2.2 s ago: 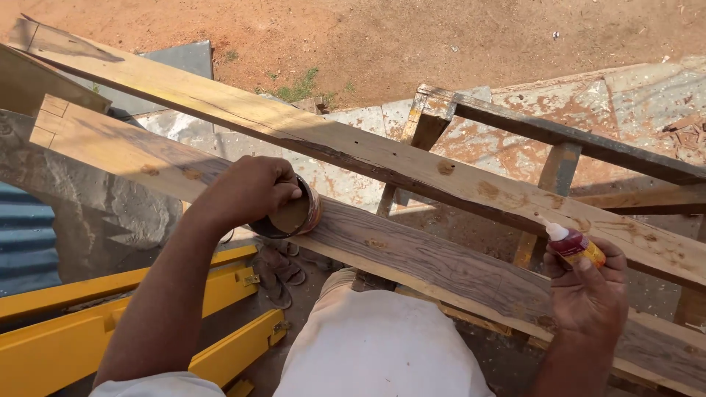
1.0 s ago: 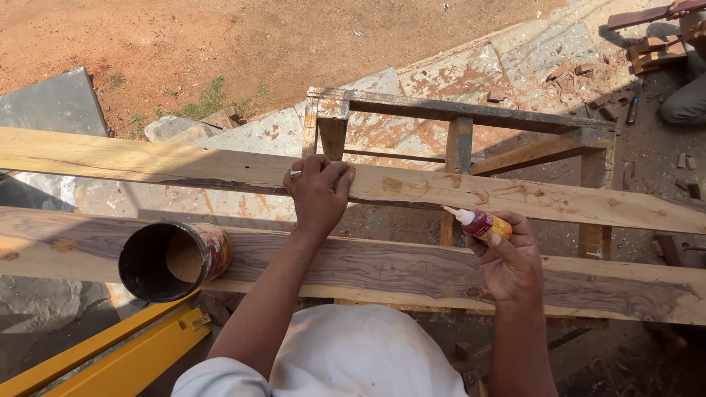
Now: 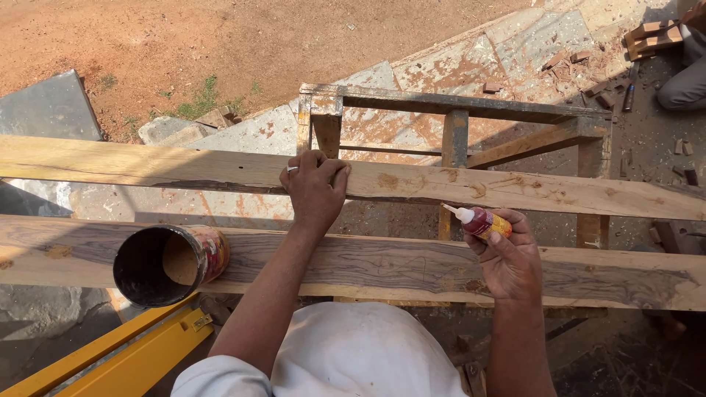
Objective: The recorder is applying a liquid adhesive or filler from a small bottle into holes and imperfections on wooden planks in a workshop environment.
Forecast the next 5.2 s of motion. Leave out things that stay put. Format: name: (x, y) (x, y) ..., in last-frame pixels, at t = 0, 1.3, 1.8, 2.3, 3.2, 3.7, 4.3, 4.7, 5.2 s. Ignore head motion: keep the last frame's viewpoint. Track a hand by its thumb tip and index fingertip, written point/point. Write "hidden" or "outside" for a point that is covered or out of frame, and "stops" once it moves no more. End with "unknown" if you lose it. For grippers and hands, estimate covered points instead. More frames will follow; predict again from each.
small maroon and yellow glue bottle with white nozzle: (484, 224) (487, 224) (487, 224) (489, 225) (487, 226) (483, 224) (418, 173) (408, 167) (407, 167)
left hand: (345, 172)/(343, 169) (341, 171)/(341, 160) (339, 169)/(331, 158) (343, 173)/(341, 169) (346, 170)/(341, 167) (351, 166)/(336, 155) (345, 180)/(341, 164) (348, 185)/(344, 171) (348, 185)/(343, 170)
right hand: (494, 232)/(501, 213) (498, 234)/(504, 214) (499, 235)/(505, 213) (498, 235)/(504, 214) (497, 236)/(502, 215) (493, 232)/(496, 211) (420, 179)/(427, 162) (409, 175)/(417, 156) (406, 176)/(415, 157)

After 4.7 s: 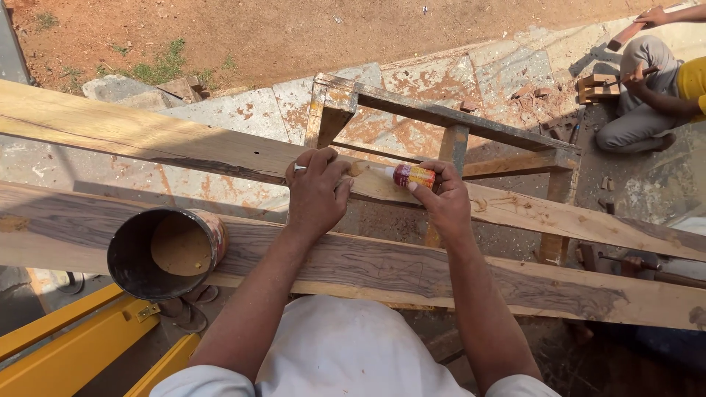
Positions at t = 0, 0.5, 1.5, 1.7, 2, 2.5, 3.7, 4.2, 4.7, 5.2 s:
small maroon and yellow glue bottle with white nozzle: (411, 175) (410, 176) (408, 177) (409, 176) (423, 183) (430, 195) (439, 195) (442, 194) (441, 195) (434, 195)
left hand: (348, 184)/(346, 170) (348, 185)/(345, 168) (347, 185)/(343, 169) (347, 184)/(343, 168) (347, 184)/(342, 167) (352, 173)/(350, 170) (340, 160)/(337, 152) (336, 163)/(338, 150) (329, 156)/(321, 145) (289, 160)/(291, 156)
right hand: (412, 184)/(421, 166) (409, 184)/(419, 166) (407, 185)/(417, 168) (409, 185)/(419, 168) (427, 189)/(436, 174) (434, 201)/(442, 186) (445, 202)/(452, 187) (446, 202)/(455, 187) (447, 202)/(455, 187) (440, 202)/(448, 186)

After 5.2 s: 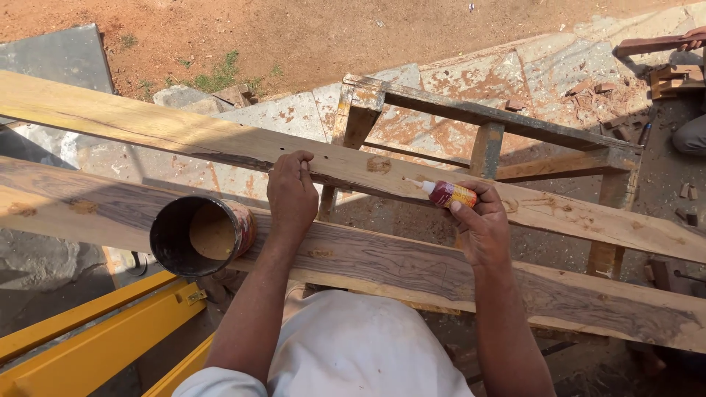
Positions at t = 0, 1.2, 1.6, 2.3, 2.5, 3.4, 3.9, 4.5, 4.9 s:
small maroon and yellow glue bottle with white nozzle: (450, 195) (448, 187) (434, 181) (370, 160) (369, 160) (371, 160) (335, 224) (332, 248) (334, 251)
left hand: (305, 163)/(308, 159) (357, 191)/(333, 151) (353, 196)/(317, 156) (353, 203)/(307, 158) (353, 203)/(309, 158) (353, 204)/(310, 159) (349, 240)/(340, 213) (345, 264)/(334, 233) (346, 268)/(336, 238)
right hand: (456, 202)/(464, 186) (455, 193)/(462, 177) (440, 188)/(448, 170) (371, 168)/(379, 150) (371, 167)/(379, 149) (372, 166)/(380, 149) (351, 222)/(339, 214) (330, 199)/(351, 150) (331, 195)/(349, 150)

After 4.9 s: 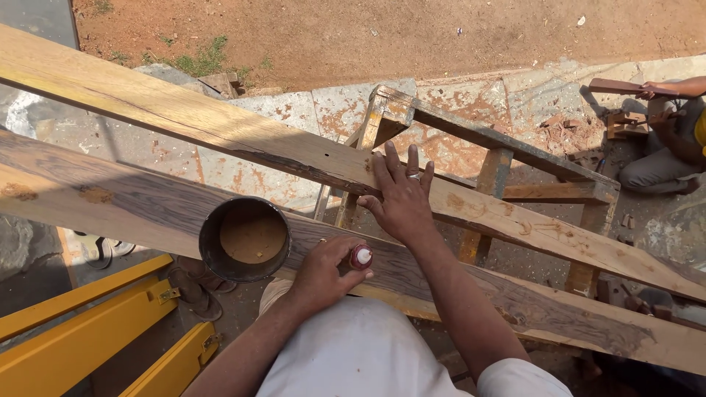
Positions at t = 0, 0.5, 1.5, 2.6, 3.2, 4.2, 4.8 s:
small maroon and yellow glue bottle with white nozzle: (360, 257) (359, 256) (410, 245) (407, 259) (401, 278) (396, 285) (395, 282)
left hand: (371, 275)/(362, 245) (369, 275)/(360, 246) (277, 217)/(274, 213) (297, 158)/(284, 160) (311, 149)/(305, 136) (317, 150)/(314, 142) (318, 156)/(320, 145)
right hand: (357, 199)/(377, 156) (367, 208)/(386, 166) (411, 261)/(406, 230) (403, 274)/(404, 245) (396, 291)/(406, 265) (388, 298)/(402, 270) (386, 297)/(400, 269)

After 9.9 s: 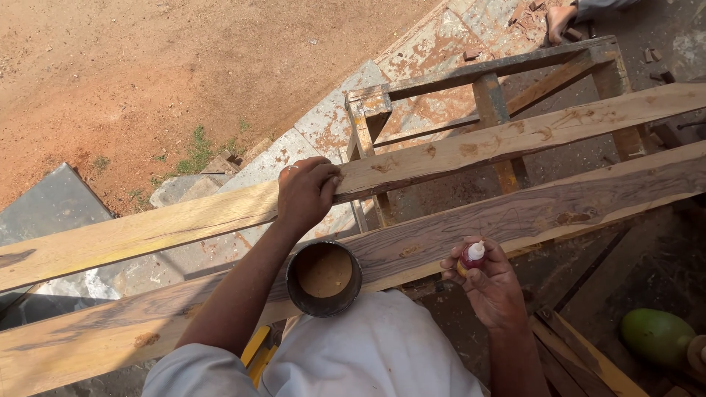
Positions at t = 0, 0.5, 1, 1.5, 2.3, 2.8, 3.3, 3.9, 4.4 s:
small maroon and yellow glue bottle with white nozzle: (471, 256) (472, 256) (435, 224) (403, 180) (394, 177) (394, 178) (395, 177) (426, 187) (436, 197)
right hand: (473, 270)/(470, 242) (474, 270)/(470, 242) (441, 229)/(433, 209) (405, 184)/(411, 168) (393, 183)/(402, 165) (393, 183)/(401, 165) (392, 183)/(401, 165) (428, 192)/(435, 177) (439, 203)/(446, 187)

